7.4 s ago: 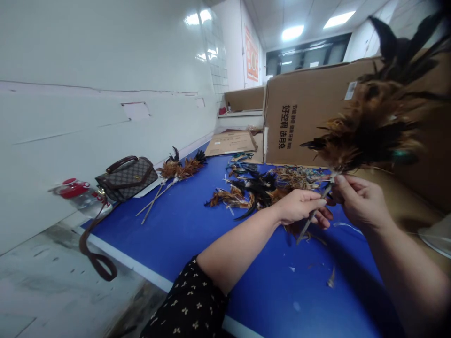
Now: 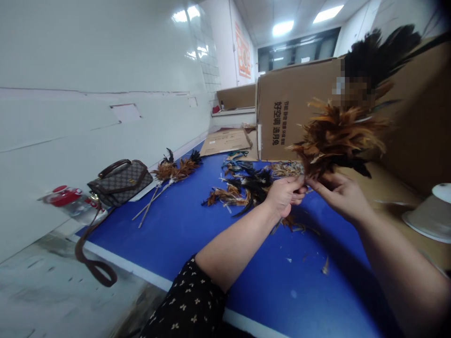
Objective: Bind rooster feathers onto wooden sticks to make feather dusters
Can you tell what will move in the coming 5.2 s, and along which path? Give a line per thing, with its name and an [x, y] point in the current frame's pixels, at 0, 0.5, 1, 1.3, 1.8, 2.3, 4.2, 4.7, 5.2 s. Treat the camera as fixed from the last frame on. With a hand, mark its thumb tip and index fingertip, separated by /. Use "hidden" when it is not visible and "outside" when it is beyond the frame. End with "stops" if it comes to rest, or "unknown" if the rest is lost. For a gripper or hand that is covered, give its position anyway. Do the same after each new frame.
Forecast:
feather duster: [337, 134] [308, 123] [296, 120] [295, 117] [291, 117] [328, 125] [399, 272] [378, 164] [374, 192]
scissors: hidden outside [424, 294] [399, 249] [399, 253] [400, 258] [411, 265] stops
left hand: [312, 173]/[303, 185] [296, 170]/[286, 175] [285, 166]/[282, 170] [284, 164]/[282, 169] [282, 162]/[282, 167] [306, 171]/[297, 181] [335, 232]/[317, 223] [335, 204]/[350, 210] [320, 208]/[326, 205]
right hand: [305, 180]/[308, 184] outside [425, 301]/[437, 311] [377, 239]/[375, 254] unknown

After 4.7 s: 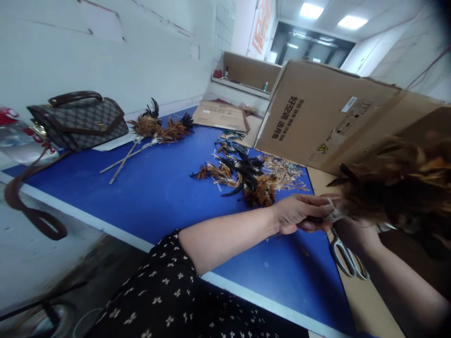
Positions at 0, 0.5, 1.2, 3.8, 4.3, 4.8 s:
feather duster: [384, 188] [350, 204] [353, 214] [341, 207] [345, 203] [334, 194]
left hand: [342, 209]/[340, 214] [306, 206]/[309, 205] [305, 214]/[305, 214] [307, 211]/[299, 217] [309, 208]/[304, 209] [303, 212]/[301, 205]

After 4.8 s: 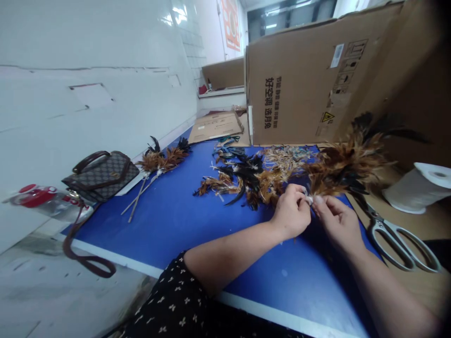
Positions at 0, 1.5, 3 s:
left hand: [311, 201]/[307, 194] [321, 205]/[315, 200] [314, 205]/[305, 206]
right hand: [315, 199]/[316, 211] [327, 193]/[333, 218] [314, 200]/[328, 228]

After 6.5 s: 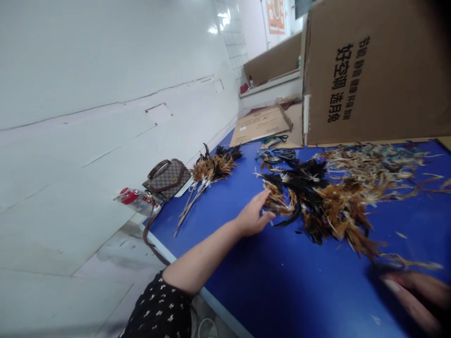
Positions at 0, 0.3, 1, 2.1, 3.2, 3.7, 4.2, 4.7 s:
bare wooden stick: hidden hidden hidden hidden hidden hidden outside [240, 246]
brown feather bunch: [278, 200] [288, 203] [282, 219] stops
left hand: [275, 215]/[272, 192] [323, 275]/[315, 216] outside outside outside outside [343, 235]/[344, 240] [265, 201]/[269, 193]

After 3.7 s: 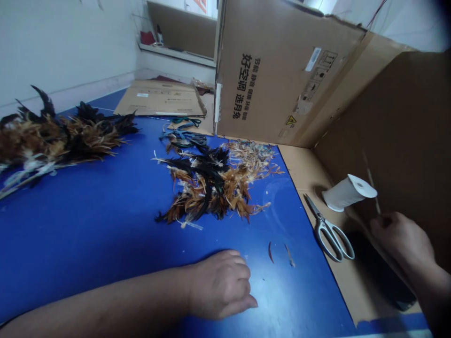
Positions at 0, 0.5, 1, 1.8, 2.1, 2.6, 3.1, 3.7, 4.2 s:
bare wooden stick: [377, 207] [278, 237] [121, 253] [154, 257] [149, 251] [151, 271] [147, 272] stops
black feather bunch: [209, 166] [209, 166] [209, 166] [200, 163] [204, 161] [191, 166] [178, 169] [191, 164] [191, 162]
left hand: [256, 310]/[235, 300] [233, 205]/[234, 209] [165, 185]/[171, 176] [166, 178]/[168, 179] [168, 180]/[169, 179] [187, 193]/[187, 199] [186, 190]/[188, 199] [187, 190]/[192, 197] [184, 185]/[183, 199]
right hand: [370, 221]/[374, 224] [286, 257]/[283, 251] [200, 248]/[205, 251] [200, 167]/[202, 163] [207, 150]/[203, 150] [205, 173]/[194, 179] [182, 165]/[177, 169] [185, 187]/[193, 192] [178, 182]/[187, 187]

